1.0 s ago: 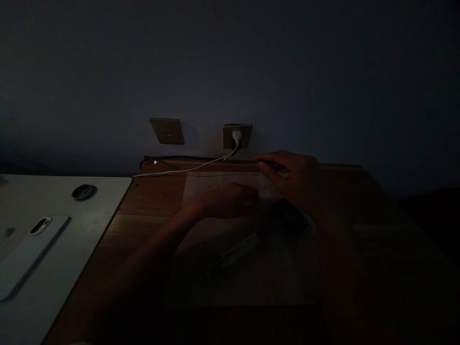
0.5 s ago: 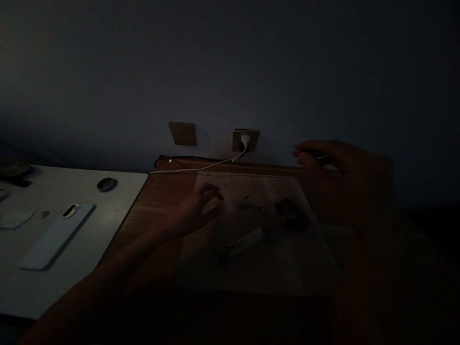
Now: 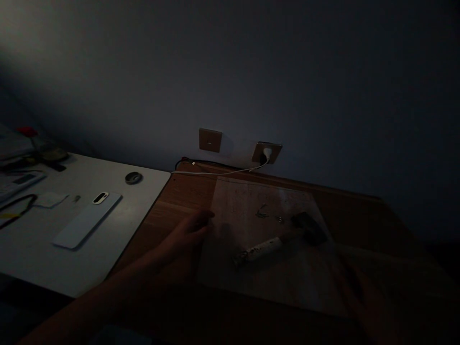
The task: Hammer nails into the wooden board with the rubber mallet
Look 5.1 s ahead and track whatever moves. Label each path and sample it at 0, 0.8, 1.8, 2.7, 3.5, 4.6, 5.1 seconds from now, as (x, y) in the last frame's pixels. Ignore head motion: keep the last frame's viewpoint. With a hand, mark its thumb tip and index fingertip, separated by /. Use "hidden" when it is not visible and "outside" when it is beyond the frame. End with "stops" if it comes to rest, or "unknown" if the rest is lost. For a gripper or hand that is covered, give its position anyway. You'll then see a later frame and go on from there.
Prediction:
wooden board: (270, 241) (206, 228) (278, 246) stops
rubber mallet: (283, 241) (283, 241) (283, 241) (283, 241) (340, 259) (339, 238) (337, 242)
left hand: (212, 228)/(214, 217) (155, 202)/(153, 207) (214, 233)/(218, 226) (299, 248)/(302, 243) (273, 212)/(274, 217) (302, 205)/(308, 206) (302, 207)/(309, 206)
right hand: (341, 265)/(339, 257) (270, 261)/(266, 244) unknown

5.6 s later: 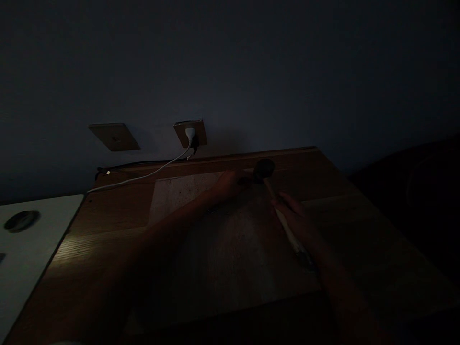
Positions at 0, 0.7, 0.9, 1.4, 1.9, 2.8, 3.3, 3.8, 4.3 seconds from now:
rubber mallet: (279, 209) (280, 213) (280, 213) (278, 213) (284, 214) (280, 215) (278, 216) (260, 219) (263, 222)
left hand: (247, 184)/(254, 182) (247, 186)/(252, 169) (247, 187)/(252, 169) (248, 186)/(251, 166) (228, 220)/(229, 220) (233, 185)/(240, 182) (235, 187)/(241, 184) (235, 186)/(240, 169) (225, 189)/(233, 179)
right hand: (269, 199)/(271, 200) (269, 204)/(269, 203) (269, 204)/(269, 201) (268, 205)/(268, 201) (273, 202)/(272, 202) (269, 202)/(271, 203) (267, 202)/(268, 201) (252, 208)/(253, 206) (253, 208)/(255, 205)

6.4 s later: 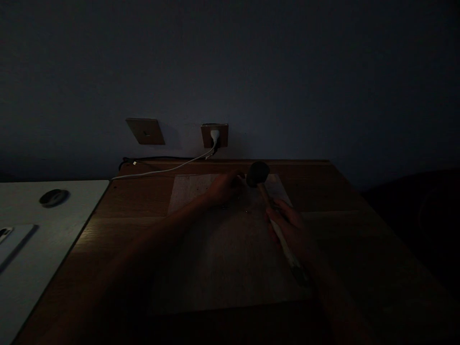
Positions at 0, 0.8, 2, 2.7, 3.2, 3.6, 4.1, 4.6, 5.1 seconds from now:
rubber mallet: (274, 218) (277, 218) (275, 221) (255, 220) (257, 220) (268, 219) (278, 214) (273, 216) (252, 220)
left hand: (240, 189)/(245, 180) (243, 201)/(241, 197) (232, 188)/(238, 187) (231, 190)/(236, 176) (233, 191)/(238, 176) (238, 195)/(241, 185) (247, 204)/(248, 206) (219, 189)/(226, 186) (219, 189)/(226, 177)
right hand: (264, 207)/(263, 208) (267, 207)/(268, 210) (265, 210)/(266, 211) (246, 211)/(246, 208) (247, 211)/(247, 207) (257, 207)/(258, 207) (270, 204)/(270, 205) (265, 206)/(266, 211) (243, 210)/(243, 209)

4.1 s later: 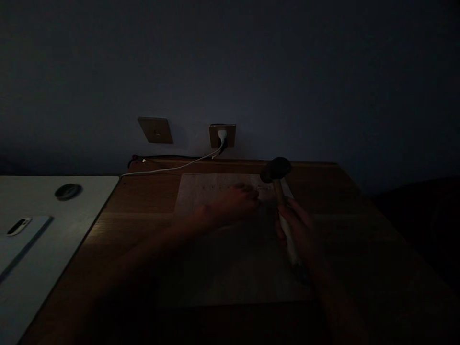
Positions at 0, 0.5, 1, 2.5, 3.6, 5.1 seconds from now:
rubber mallet: (284, 214) (279, 216) (258, 218) (273, 225) (254, 222) (261, 220)
left hand: (252, 203)/(253, 205) (224, 188)/(231, 185) (224, 188)/(231, 176) (217, 183)/(223, 181) (219, 188)/(226, 183) (230, 207)/(231, 205)
right hand: (276, 203)/(276, 205) (271, 205)/(271, 210) (249, 208)/(249, 207) (261, 207)/(261, 212) (238, 207)/(241, 212) (247, 206)/(252, 211)

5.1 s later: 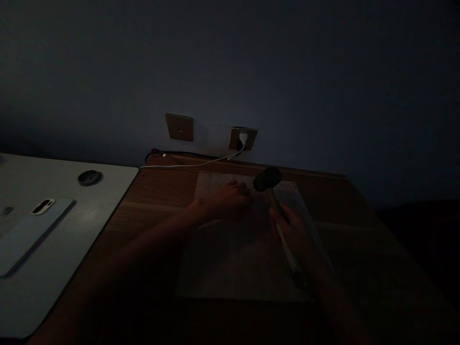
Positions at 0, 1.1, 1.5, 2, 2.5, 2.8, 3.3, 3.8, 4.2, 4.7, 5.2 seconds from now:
rubber mallet: (279, 222) (279, 225) (280, 225) (279, 225) (264, 218) (258, 216) (254, 216) (275, 216) (286, 223) (278, 223) (271, 220)
left hand: (246, 207)/(246, 205) (214, 184)/(218, 187) (223, 183)/(230, 185) (226, 186)/(232, 185) (226, 187)/(232, 183) (227, 189)/(235, 177) (228, 187)/(234, 172) (239, 203)/(243, 191) (238, 200)/(238, 200) (216, 186)/(218, 190) (220, 186)/(226, 188)
right hand: (267, 207)/(268, 213) (268, 211)/(269, 218) (269, 211)/(271, 219) (268, 211)/(270, 217) (251, 204)/(256, 212) (242, 201)/(246, 209) (239, 204)/(243, 210) (262, 200)/(262, 203) (275, 206)/(273, 209) (266, 207)/(267, 214) (259, 205)/(260, 211)

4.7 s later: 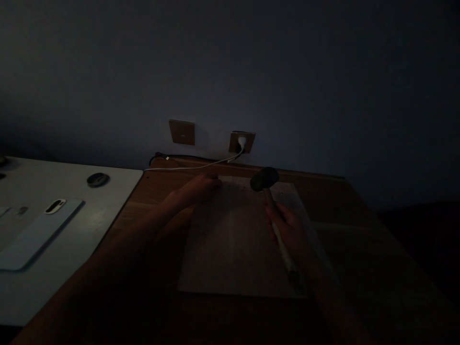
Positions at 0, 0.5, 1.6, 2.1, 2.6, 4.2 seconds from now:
wooden board: (254, 233) (254, 233) (254, 233) (254, 233) (254, 233) (304, 229)
rubber mallet: (276, 223) (269, 220) (247, 214) (268, 237) (260, 244) (307, 241)
left hand: (217, 187)/(218, 192) (221, 188)/(226, 189) (217, 189)/(222, 178) (217, 190)/(223, 180) (208, 195)/(214, 187) (242, 250)/(265, 236)
right hand: (264, 207)/(265, 214) (257, 204)/(258, 211) (232, 203)/(234, 209) (265, 214)/(259, 222) (269, 234)/(260, 241) (367, 270)/(367, 258)

